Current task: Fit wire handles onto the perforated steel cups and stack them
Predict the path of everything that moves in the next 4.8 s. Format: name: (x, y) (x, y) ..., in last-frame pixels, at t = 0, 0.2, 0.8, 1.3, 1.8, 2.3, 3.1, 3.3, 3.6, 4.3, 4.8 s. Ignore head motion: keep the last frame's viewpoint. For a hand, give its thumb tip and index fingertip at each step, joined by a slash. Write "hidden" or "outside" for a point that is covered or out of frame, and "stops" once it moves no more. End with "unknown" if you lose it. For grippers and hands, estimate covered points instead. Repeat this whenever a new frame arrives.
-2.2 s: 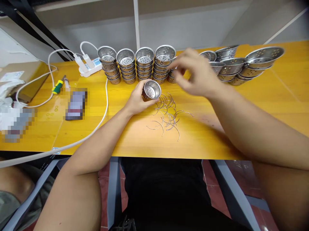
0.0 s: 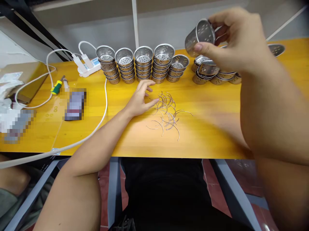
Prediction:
perforated steel cup: hidden (187, 50) (181, 59) stops
perforated steel cup: (209, 68) (209, 68) (209, 68) (212, 59) (154, 94) (154, 96) (152, 97) (151, 98) (151, 98) (149, 86) (156, 87)
left hand: (157, 102)/(155, 85) (153, 99)/(155, 87) (153, 100)/(155, 89) (153, 100)/(155, 88) (159, 109)/(155, 80) (155, 107)/(156, 87) (157, 110)/(157, 99) (156, 110)/(156, 100) (156, 110)/(157, 97) (158, 98)/(150, 77) (161, 100)/(155, 82)

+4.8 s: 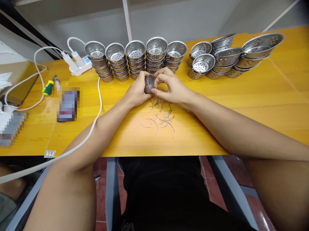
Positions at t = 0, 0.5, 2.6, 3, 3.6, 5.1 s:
perforated steel cup: (150, 84) (149, 82) hidden (179, 43) (177, 42) (177, 42)
perforated steel cup: (200, 49) (200, 49) (200, 49) (200, 49) (200, 49) (216, 47)
left hand: (156, 97)/(149, 79) (157, 95)/(152, 72) (156, 94)/(157, 74) (159, 95)/(159, 74) (156, 94)/(158, 77) (157, 96)/(158, 83)

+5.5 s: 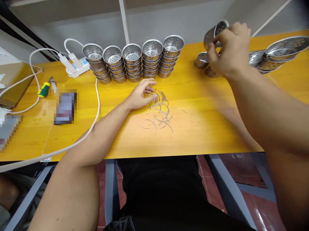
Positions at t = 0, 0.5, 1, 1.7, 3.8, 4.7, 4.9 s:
perforated steel cup: (215, 35) (155, 89) (155, 88) (149, 83) (181, 69) stops
perforated steel cup: hidden (224, 63) (224, 63) (224, 63) hidden (154, 88) (154, 88)
left hand: (155, 98)/(156, 85) (160, 104)/(158, 76) (158, 101)/(158, 79) (156, 96)/(149, 72) (154, 96)/(156, 87) (159, 101)/(157, 79) (158, 100)/(157, 79)
right hand: (207, 49)/(206, 45) (150, 101)/(153, 99) (154, 99)/(157, 94) (159, 108)/(162, 102) unknown

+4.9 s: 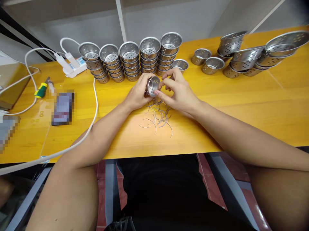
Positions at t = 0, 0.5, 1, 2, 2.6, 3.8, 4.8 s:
perforated steel cup: (153, 87) (153, 86) (146, 80) (191, 57) (183, 63) stops
perforated steel cup: (200, 56) (200, 56) (200, 56) hidden hidden (214, 16) (153, 87)
left hand: (157, 99)/(155, 77) (160, 96)/(158, 77) (156, 92)/(146, 71) (154, 97)/(156, 83) (153, 97)/(155, 83) (153, 96)/(155, 84) (157, 100)/(157, 78)
right hand: (153, 95)/(155, 91) (151, 96)/(156, 92) (157, 94)/(162, 90) (185, 64)/(190, 56) (177, 69)/(183, 60) (205, 48)/(201, 31) (156, 97)/(152, 92)

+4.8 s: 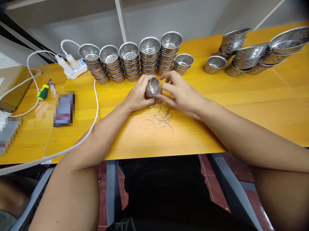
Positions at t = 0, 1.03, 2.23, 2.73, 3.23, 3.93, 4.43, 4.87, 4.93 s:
perforated steel cup: (153, 88) (151, 84) (186, 57) stops
perforated steel cup: (215, 64) (215, 64) (215, 64) (212, 65) (185, 73) (149, 85) (149, 85) (144, 80) (143, 80)
left hand: (158, 100)/(157, 78) (159, 96)/(152, 73) (153, 97)/(156, 84) (153, 97)/(156, 84) (155, 97)/(157, 83) (155, 95)/(153, 76) (156, 94)/(153, 76) (154, 90)/(145, 70) (153, 88)/(143, 68)
right hand: (156, 98)/(152, 93) (160, 100)/(161, 93) (179, 67)/(187, 50) (201, 63)/(216, 52) unknown

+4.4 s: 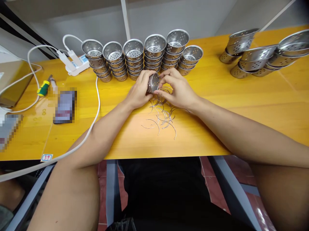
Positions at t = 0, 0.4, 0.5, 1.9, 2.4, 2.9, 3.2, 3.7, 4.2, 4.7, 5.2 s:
perforated steel cup: (154, 83) (148, 79) (147, 78) (197, 48) stops
perforated steel cup: (242, 37) (242, 37) (242, 37) (242, 37) (241, 37) (240, 37) (238, 36) (236, 38) (223, 12) (153, 83) (156, 86)
left hand: (159, 93)/(157, 74) (157, 89)/(148, 68) (156, 87)/(147, 67) (156, 94)/(158, 79) (155, 94)/(158, 79) (156, 94)/(158, 80) (155, 94)/(158, 81) (155, 95)/(158, 81) (156, 94)/(158, 81) (160, 93)/(156, 72) (161, 98)/(158, 77)
right hand: (152, 94)/(155, 88) (155, 97)/(158, 90) (156, 99)/(160, 92) (188, 57)/(193, 50) (213, 24)/(220, 16) (236, 43)/(243, 27) (228, 54)/(238, 38) (226, 47)/(231, 48) (205, 35)/(203, 35) (158, 97)/(146, 88) (152, 101)/(152, 90)

